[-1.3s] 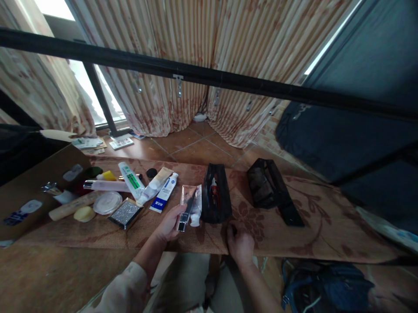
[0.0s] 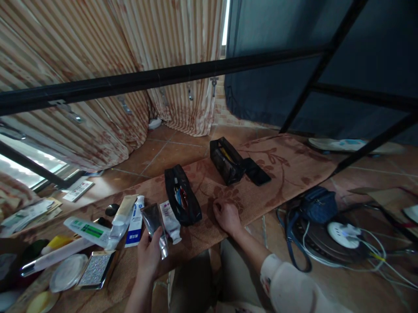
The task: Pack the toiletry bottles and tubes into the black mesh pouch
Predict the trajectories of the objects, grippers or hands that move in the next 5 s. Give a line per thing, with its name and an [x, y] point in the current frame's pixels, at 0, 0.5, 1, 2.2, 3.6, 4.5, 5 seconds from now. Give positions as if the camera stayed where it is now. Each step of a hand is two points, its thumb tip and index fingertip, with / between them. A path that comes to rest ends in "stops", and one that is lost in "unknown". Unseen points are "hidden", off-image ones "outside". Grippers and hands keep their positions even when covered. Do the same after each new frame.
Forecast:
shiny metallic cosmetic tube: [155, 227] [152, 230] [168, 255] [162, 260] [162, 259] [163, 259] [158, 269]
left hand: [163, 228]/[161, 228] [146, 231]/[157, 223] [154, 252]/[181, 243] [151, 255]/[177, 254] [149, 256]/[175, 254] [150, 258]/[174, 251] [151, 262]/[166, 257]

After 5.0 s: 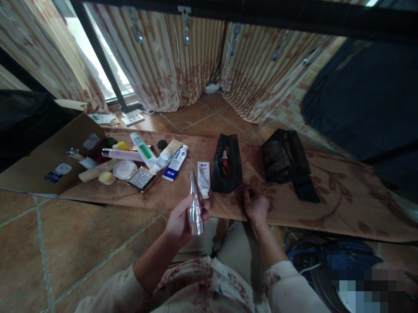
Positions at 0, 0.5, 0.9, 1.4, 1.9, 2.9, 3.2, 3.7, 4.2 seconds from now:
shiny metallic cosmetic tube: [195, 203] [201, 196] [201, 197] [202, 198] [202, 198] [200, 194] [195, 193] [189, 179] [191, 180]
left hand: [193, 195]/[203, 200] [201, 196]/[207, 195] [195, 191]/[207, 195] [195, 192]/[208, 195] [196, 193]/[207, 196] [203, 194]/[201, 188] [197, 193]/[198, 193] [186, 181]/[194, 179] [186, 178]/[196, 180]

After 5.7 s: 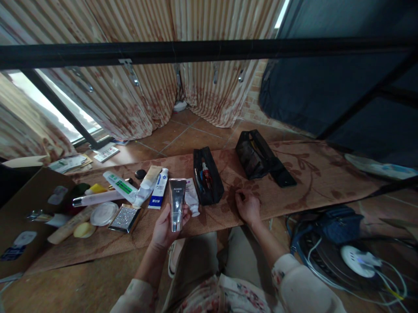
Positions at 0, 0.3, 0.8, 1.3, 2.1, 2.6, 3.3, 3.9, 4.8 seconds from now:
left hand: [171, 204]/[183, 204] [171, 205]/[183, 204] [171, 204]/[183, 203] [171, 204]/[182, 203] [168, 204]/[182, 202] [171, 204]/[184, 203] [173, 208]/[181, 204] [178, 209]/[180, 204] [180, 217]/[181, 205]

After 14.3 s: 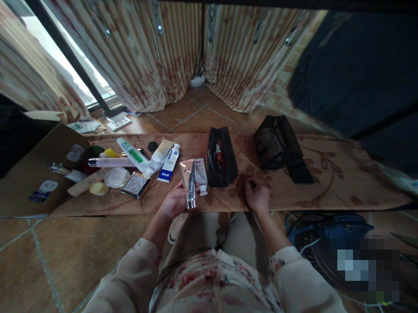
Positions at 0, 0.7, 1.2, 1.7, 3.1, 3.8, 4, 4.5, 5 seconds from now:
shiny metallic cosmetic tube: [189, 183] [189, 184] [189, 184] [186, 185] [179, 187] [201, 156] [216, 149] [214, 144] hidden
left hand: [190, 192]/[192, 180] [190, 192]/[192, 181] [189, 189]/[192, 182] [182, 181]/[193, 181] [173, 181]/[187, 181] [202, 158]/[205, 154] [216, 153]/[212, 143] [211, 152]/[217, 143] [231, 152]/[233, 135]

